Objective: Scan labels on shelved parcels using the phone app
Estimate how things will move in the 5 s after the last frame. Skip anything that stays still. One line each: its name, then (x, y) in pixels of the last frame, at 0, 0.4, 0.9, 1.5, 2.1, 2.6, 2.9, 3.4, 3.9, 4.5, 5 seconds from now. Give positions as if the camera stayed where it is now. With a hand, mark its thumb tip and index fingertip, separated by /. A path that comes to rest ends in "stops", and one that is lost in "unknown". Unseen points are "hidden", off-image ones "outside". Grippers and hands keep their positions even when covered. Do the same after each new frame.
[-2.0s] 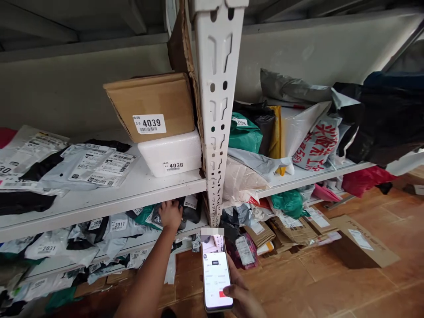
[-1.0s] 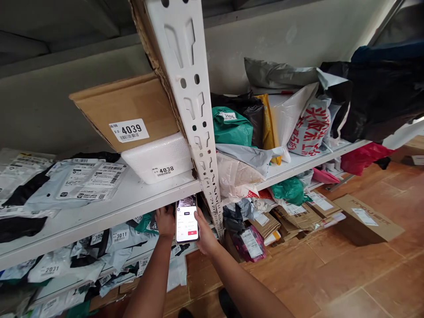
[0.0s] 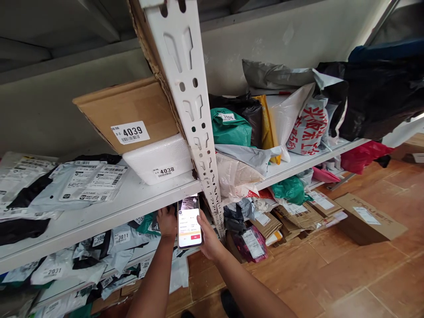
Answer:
smartphone: (189, 221) (193, 235) (207, 251) outside hidden hidden hidden hidden hidden hidden hidden
left hand: (175, 212)/(175, 208) (176, 211)/(176, 209) (188, 213)/(187, 210) (209, 265)/(217, 267) outside unknown
right hand: (196, 218)/(193, 211) (198, 262)/(196, 224) (217, 266)/(210, 237) outside/(228, 281) unknown

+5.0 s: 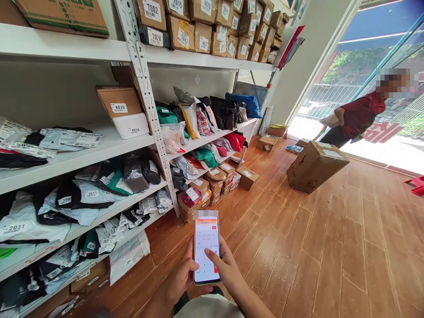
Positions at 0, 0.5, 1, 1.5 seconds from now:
right hand: (209, 245)/(207, 234) (219, 231)/(207, 239) (216, 235)/(207, 243) (209, 225)/(209, 223)

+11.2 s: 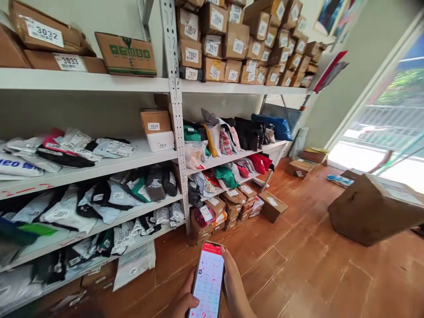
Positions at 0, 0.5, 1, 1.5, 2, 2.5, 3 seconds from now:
smartphone: (208, 282) (206, 293) (201, 293) (198, 295) stops
left hand: (194, 300)/(203, 266) (194, 310)/(203, 270) (191, 301)/(192, 268) (187, 303)/(188, 271) (185, 300)/(190, 269) (188, 302)/(192, 268) (187, 309)/(192, 277)
right hand: (222, 248)/(213, 251) (208, 265)/(206, 260) (206, 301)/(203, 272) outside/(200, 276) outside/(197, 276) outside/(202, 275) outside/(202, 281)

